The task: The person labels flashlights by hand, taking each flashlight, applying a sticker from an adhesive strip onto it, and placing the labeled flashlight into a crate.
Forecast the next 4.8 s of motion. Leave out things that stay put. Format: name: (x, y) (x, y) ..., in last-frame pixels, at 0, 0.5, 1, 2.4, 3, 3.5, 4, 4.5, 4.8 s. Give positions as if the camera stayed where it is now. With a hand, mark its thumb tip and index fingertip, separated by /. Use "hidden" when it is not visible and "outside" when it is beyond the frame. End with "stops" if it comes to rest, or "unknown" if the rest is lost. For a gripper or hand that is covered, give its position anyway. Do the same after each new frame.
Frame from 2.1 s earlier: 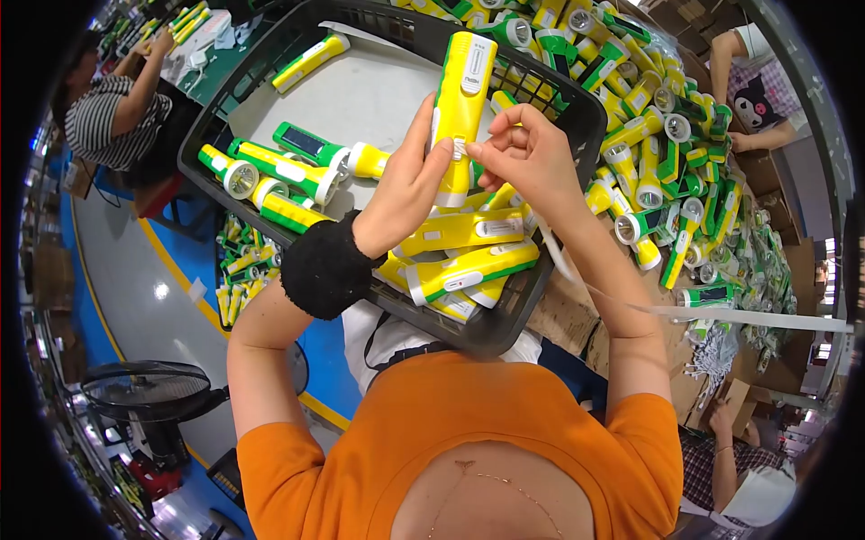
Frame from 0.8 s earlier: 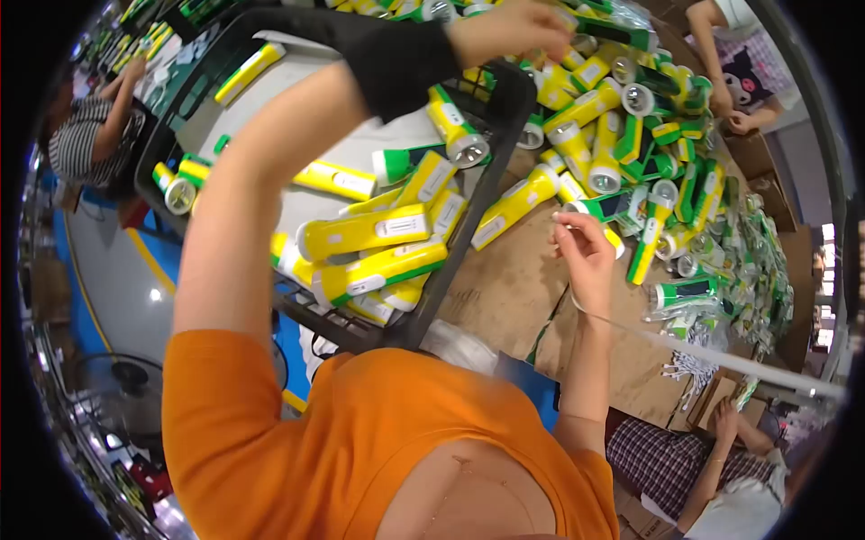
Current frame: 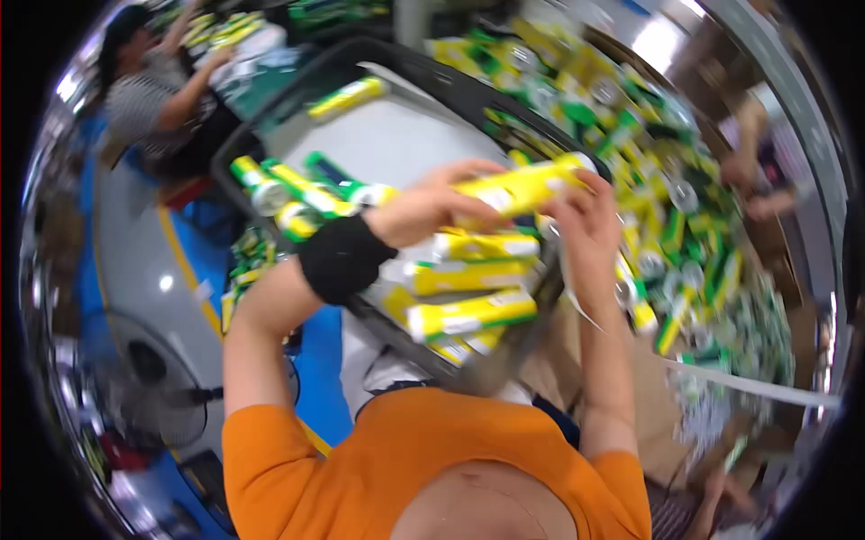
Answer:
yellow and green flashlight: (520, 189) (475, 183) (487, 181) (515, 173) (638, 124) hidden hidden hidden hidden
yellow and green flashlight: (335, 177) (335, 177) (335, 177) (335, 177) hidden hidden (363, 185) (383, 139) (436, 110)
long white sticker strip: (696, 371) (600, 299) (670, 315) (674, 362) (766, 191) (726, 170) (712, 399) (534, 279) (527, 259)
left hand: (496, 214)/(508, 181) (498, 173)/(502, 176) (493, 195)/(490, 155) (516, 192)/(512, 156) (635, 108)/(636, 112) (421, 84)/(422, 73) (367, 164)/(353, 150) (396, 137)/(383, 116) (469, 136)/(460, 81)
right hand: (555, 209)/(571, 175) (527, 191)/(532, 165) (514, 183)/(521, 166) (530, 199)/(528, 195) (635, 317)/(634, 320) (604, 329)/(604, 330) (611, 274)/(614, 256) (452, 191)/(449, 180) (489, 169)/(481, 146)

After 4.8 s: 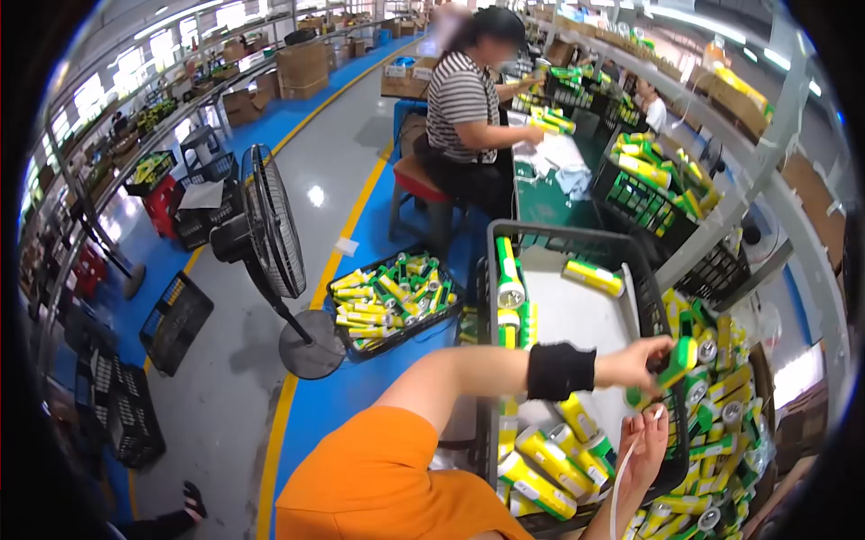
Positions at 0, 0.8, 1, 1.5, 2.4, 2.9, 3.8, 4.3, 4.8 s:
yellow and green flashlight: (664, 373) (632, 397) (635, 388) (635, 357) (641, 373) (643, 375) (648, 408) (685, 354) (761, 424)
long white sticker strip: (618, 486) (613, 491) (618, 487) (618, 539) (652, 536) (658, 528) (675, 481) (680, 536) outside
left hand: (656, 395)/(680, 358) (629, 418)/(651, 393) (640, 396)/(646, 391) (635, 372)/(639, 356) (625, 384)/(631, 360) (631, 383)/(632, 362) (633, 416)/(651, 380) (679, 352)/(674, 353) (748, 430)/(748, 420)
right hand: (651, 425)/(657, 407) (639, 420)/(642, 415) (635, 418)/(637, 413) (636, 396)/(654, 373) (639, 386)/(658, 370) (637, 383)/(657, 374) (638, 384)/(636, 387) (596, 415)/(601, 415) (604, 418)/(607, 400)

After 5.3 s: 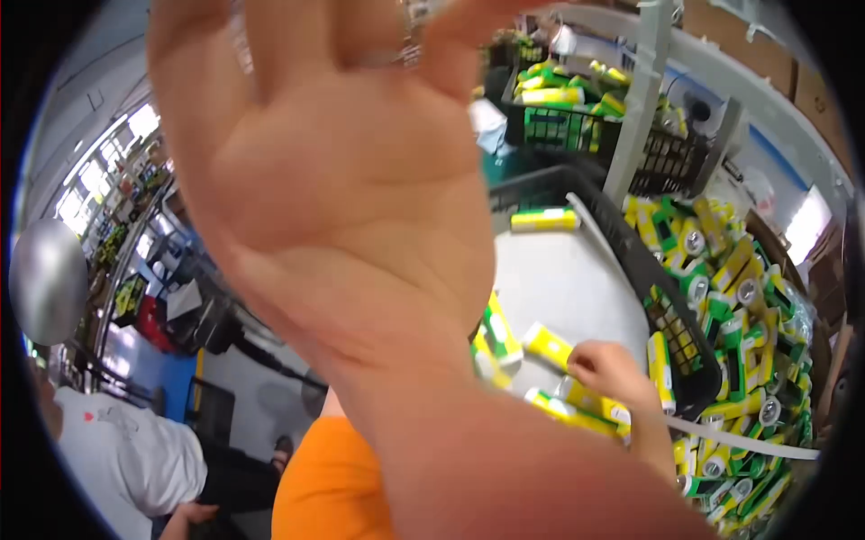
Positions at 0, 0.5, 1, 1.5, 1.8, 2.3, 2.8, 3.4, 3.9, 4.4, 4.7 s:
yellow and green flashlight: (446, 257) (446, 257) (446, 257) (446, 257) (449, 263) (566, 249) (589, 281) (598, 295) (603, 300) stops
long white sticker strip: (730, 440) (725, 428) (746, 418) (735, 426) (720, 423) (696, 399) (697, 395) (731, 392) (736, 407) (726, 419) (732, 408)
left hand: (470, 275)/(470, 267) (473, 283)/(470, 281) (578, 307)/(573, 316) (620, 476)/(627, 477) (447, 258)/(467, 248) (575, 248)/(580, 246) (593, 268)/(602, 275) (606, 311)/(611, 278) (610, 310)/(615, 281) (611, 289)/(616, 283) (614, 303)/(615, 279)
right hand: (577, 370)/(577, 367) (580, 366)/(581, 363) (579, 375)/(582, 370) (578, 366)/(580, 362) (580, 362)/(585, 358) (577, 349)/(575, 342) (600, 322)/(599, 309) (615, 308)/(631, 291) (617, 305)/(638, 296) (620, 304)/(634, 299) (618, 308)/(618, 307)

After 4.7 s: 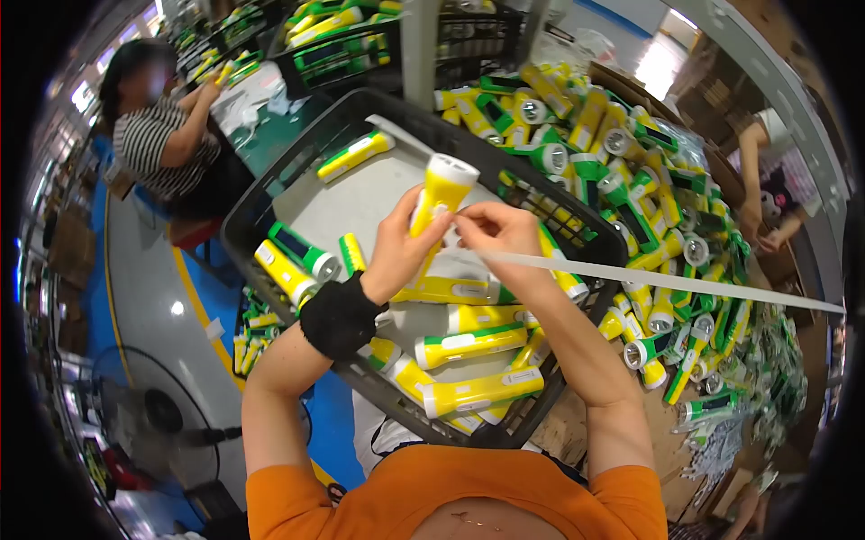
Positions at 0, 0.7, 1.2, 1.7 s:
yellow and green flashlight: (435, 216) (603, 114) hidden hidden
long white sticker strip: (655, 279) (689, 287) (643, 267) (649, 322)
left hand: (450, 220)/(441, 192) (581, 124)/(590, 116) (329, 163)/(328, 150) (354, 166)/(352, 159)
right hand: (458, 223)/(460, 221) (476, 274)/(476, 268) (446, 277)/(447, 273) (435, 261)/(425, 252)

